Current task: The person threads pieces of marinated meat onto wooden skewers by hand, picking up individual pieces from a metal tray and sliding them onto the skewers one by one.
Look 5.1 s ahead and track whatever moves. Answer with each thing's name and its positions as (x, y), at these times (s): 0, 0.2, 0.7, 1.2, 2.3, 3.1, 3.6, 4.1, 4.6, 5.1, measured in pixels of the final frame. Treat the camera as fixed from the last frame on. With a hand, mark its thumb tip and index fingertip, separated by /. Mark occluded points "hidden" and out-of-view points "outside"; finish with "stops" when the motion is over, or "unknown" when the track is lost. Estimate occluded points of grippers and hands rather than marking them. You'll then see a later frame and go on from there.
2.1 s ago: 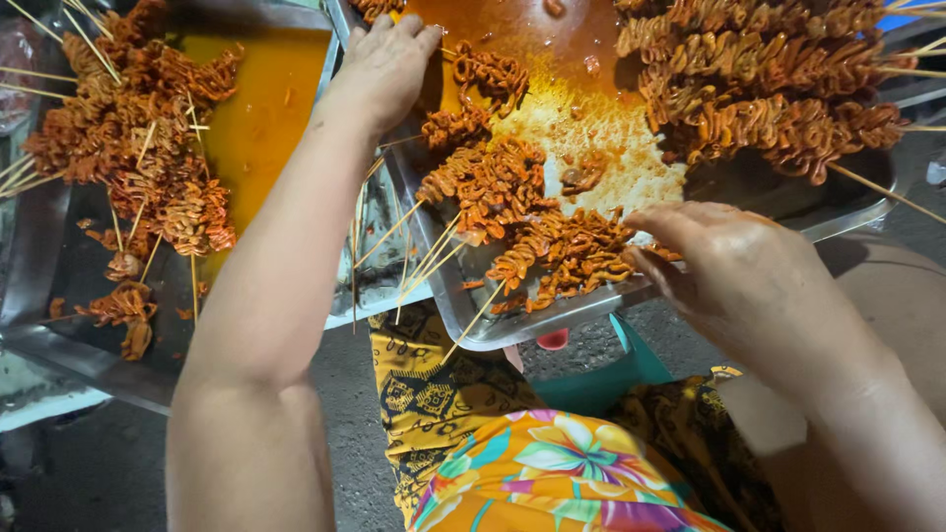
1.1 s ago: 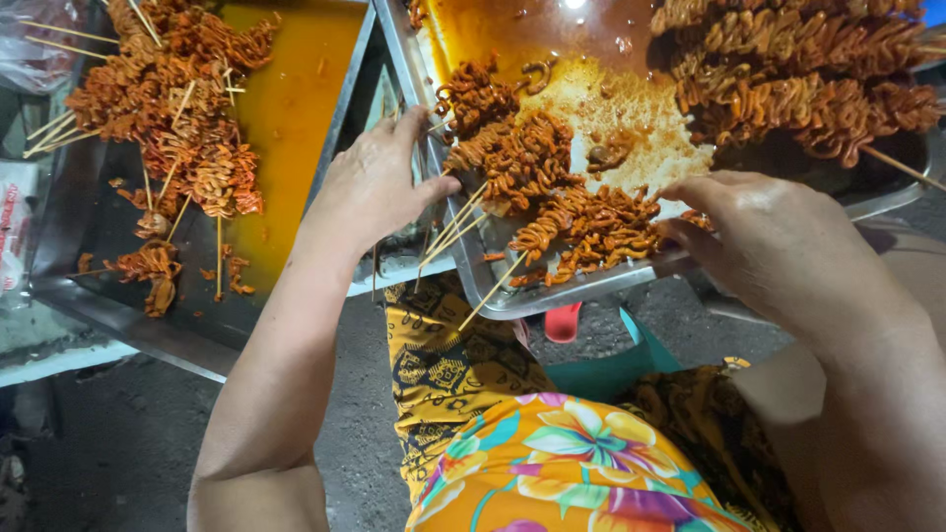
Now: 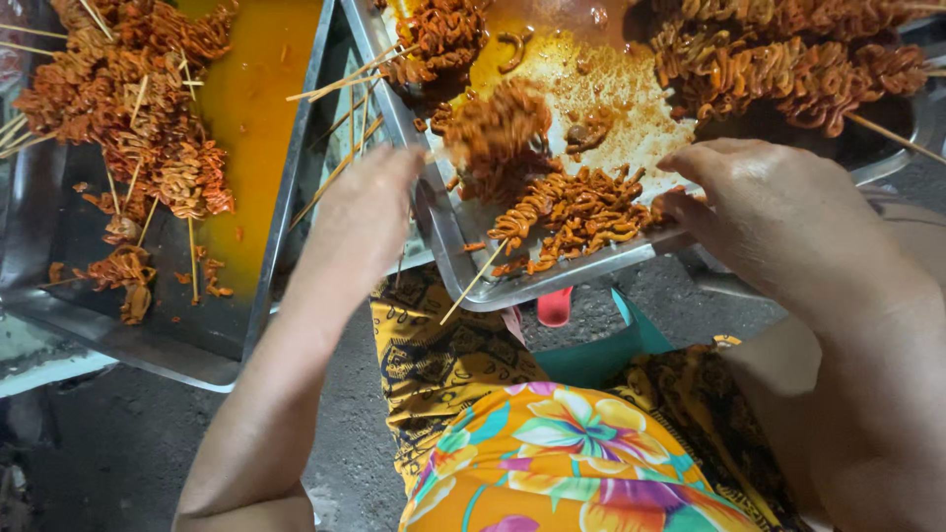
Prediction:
skewer of coiled orange meat: (531, 207) (531, 207) (531, 207) (521, 183) (531, 214) (524, 186) (443, 184) (446, 188) (439, 192) (476, 201)
bunch of meat skewers: (495, 126) (477, 83) (457, 77) stops
strip of orange marinated meat: hidden hidden hidden hidden hidden hidden hidden (528, 159) (551, 165) (568, 162)
left hand: (390, 188)/(415, 154) (365, 130)/(389, 89) (450, 220)/(437, 205) (455, 249)/(462, 229) (477, 269)/(479, 252) (460, 251)/(460, 240) (395, 255)/(392, 245) (399, 261)/(394, 251) (395, 263)/(389, 253) (420, 271)/(416, 253)
right hand: (669, 211)/(673, 174) (663, 205)/(671, 171) (656, 198)/(663, 160) (665, 141)/(663, 119) (600, 171)/(593, 157) (581, 217)/(586, 145) (593, 202)/(592, 190) (536, 165)/(530, 154) (570, 164)/(579, 154) (590, 188)/(576, 156)

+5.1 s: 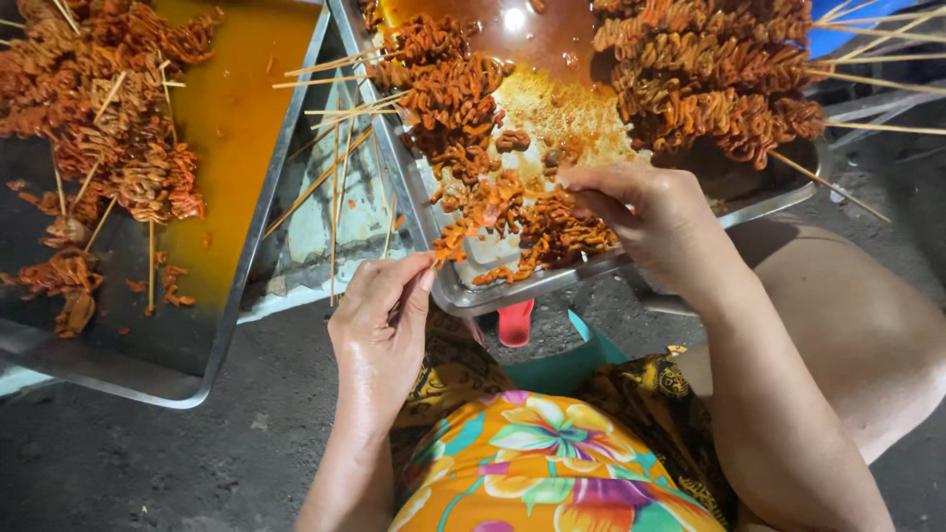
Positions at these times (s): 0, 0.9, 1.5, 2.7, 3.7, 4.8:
skewer of coiled orange meat: (485, 210) (516, 230) (515, 230) (516, 228) (521, 216) (519, 226)
strip of orange marinated meat: (563, 182) (594, 180) (585, 184) (571, 178) (562, 186) (570, 183)
left hand: (427, 274)/(425, 257) (456, 283)/(452, 264) (460, 285)/(455, 266) (455, 284)/(449, 266) (461, 279)/(455, 264) (460, 278)/(453, 263)
right hand: (582, 205)/(571, 176) (614, 173)/(615, 163) (604, 179)/(602, 163) (604, 182)/(606, 165) (624, 149)/(568, 183) (601, 174)/(591, 170)

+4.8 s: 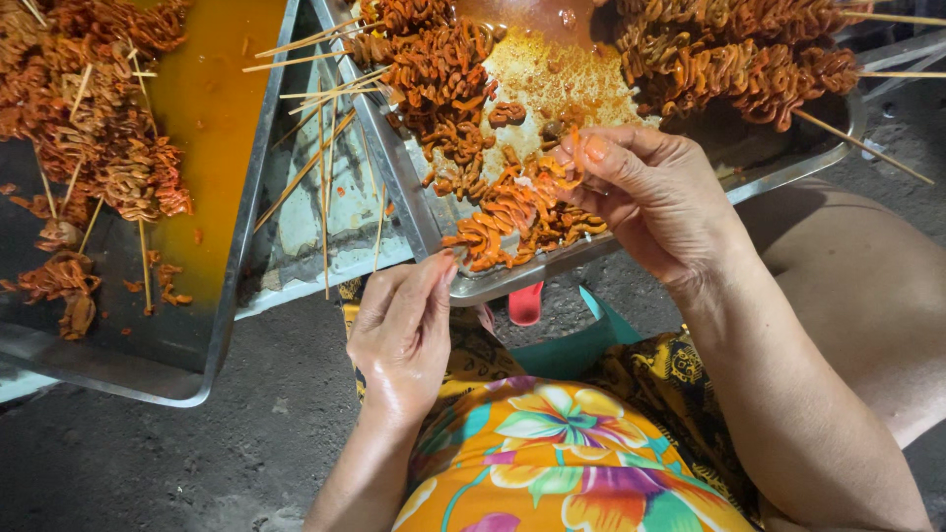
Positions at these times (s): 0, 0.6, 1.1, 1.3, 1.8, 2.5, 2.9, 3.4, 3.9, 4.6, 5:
skewer of coiled orange meat: (510, 210) (501, 205) (507, 204) (508, 208) (512, 212) (505, 212) (500, 202) (505, 200) (404, 200) (394, 206) (405, 203)
strip of orange marinated meat: (565, 160) (556, 158) (559, 164) (556, 166) (555, 168) (541, 175) hidden hidden hidden hidden hidden
left hand: (450, 268)/(440, 255) (444, 267)/(434, 251) (445, 268)/(439, 251) (442, 271)/(439, 253) (448, 284)/(443, 270) (442, 285)/(443, 264) (451, 262)/(441, 245) (471, 261)/(465, 252) (372, 267)/(354, 261) stops
right hand: (598, 149)/(587, 144) (598, 150)/(591, 141) (601, 149)/(587, 142) (597, 154)/(590, 147) (585, 168)/(594, 142) (568, 177)/(566, 152) (618, 129)/(576, 115) (545, 162)/(531, 142) (560, 103)/(549, 84) (556, 165)/(546, 128) (567, 170)/(562, 140)

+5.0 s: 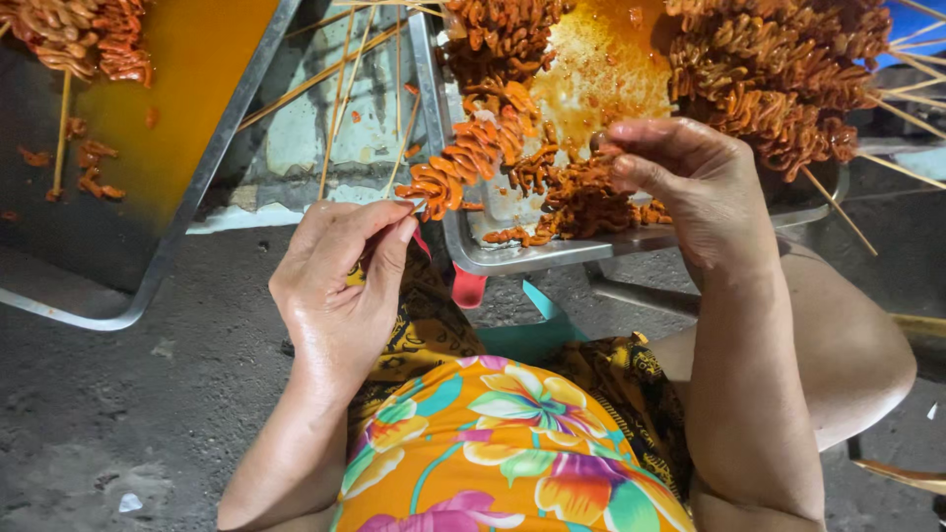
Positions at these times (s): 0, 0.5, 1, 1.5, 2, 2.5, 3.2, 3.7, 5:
skewer of coiled orange meat: (473, 152) (504, 181) (537, 203) (537, 197) (542, 195) (544, 192) (576, 207) (579, 213) (567, 199)
curled piece of marinated meat: (606, 148) (615, 149) (614, 142) (607, 146) (600, 152) (596, 154) (627, 178) (634, 184) (610, 160)
left hand: (408, 221)/(398, 209) (437, 234)/(432, 221) (468, 251)/(467, 236) (469, 247)/(468, 231) (469, 248)/(469, 226) (467, 240)/(464, 223) (485, 255)/(486, 238) (486, 259)/(483, 242) (487, 261)/(497, 237)
right hand: (621, 165)/(622, 134) (647, 153)/(649, 122) (652, 152)/(653, 130) (643, 159)/(648, 136) (642, 160)/(648, 137) (635, 164)/(637, 140) (653, 170)/(614, 139) (657, 175)/(659, 146) (640, 173)/(649, 148)

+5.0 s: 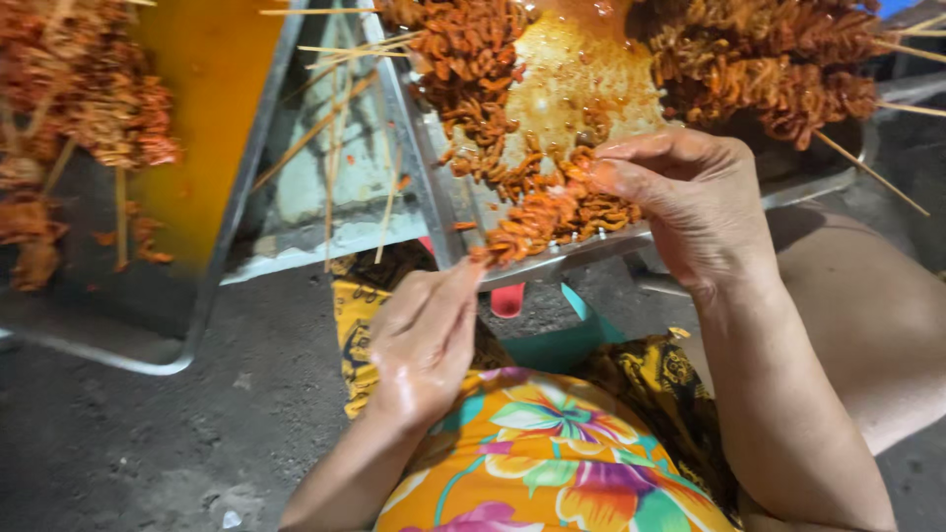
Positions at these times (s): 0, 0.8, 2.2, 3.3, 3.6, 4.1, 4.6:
skewer of coiled orange meat: (540, 217) (552, 194) (519, 180) (528, 193) (476, 107) outside outside
left hand: (469, 284)/(470, 263) (494, 270)/(493, 255) (452, 253)/(453, 237) (459, 263)/(460, 248) (361, 184)/(384, 155) outside outside
right hand: (613, 182)/(619, 156) (610, 159)/(609, 149) (524, 199)/(517, 141) (541, 176)/(538, 133) (555, 212)/(559, 174) (572, 217)/(575, 189) (572, 214)/(574, 188)

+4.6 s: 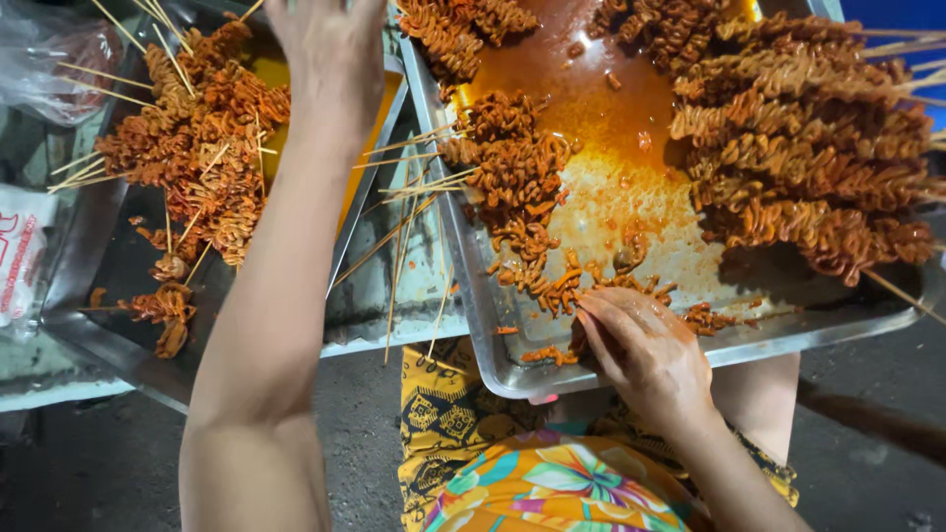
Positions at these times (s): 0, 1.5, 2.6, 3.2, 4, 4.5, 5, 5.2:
partly filled meat skewer: (160, 304) (160, 304) (161, 259) (428, 287) (485, 318) (483, 317) stops
left hand: (360, 38)/outside (477, 384)/(477, 359) (115, 287)/(115, 279) (395, 344)/(390, 331) (435, 367)/(427, 356) stops
right hand: (583, 320)/(585, 297) (597, 304)/(598, 259) (602, 267)/(605, 256) (573, 280)/(569, 260) (538, 283)/(538, 271) (545, 293)/(540, 272) (549, 285)/(549, 261) (540, 289)/(545, 264)

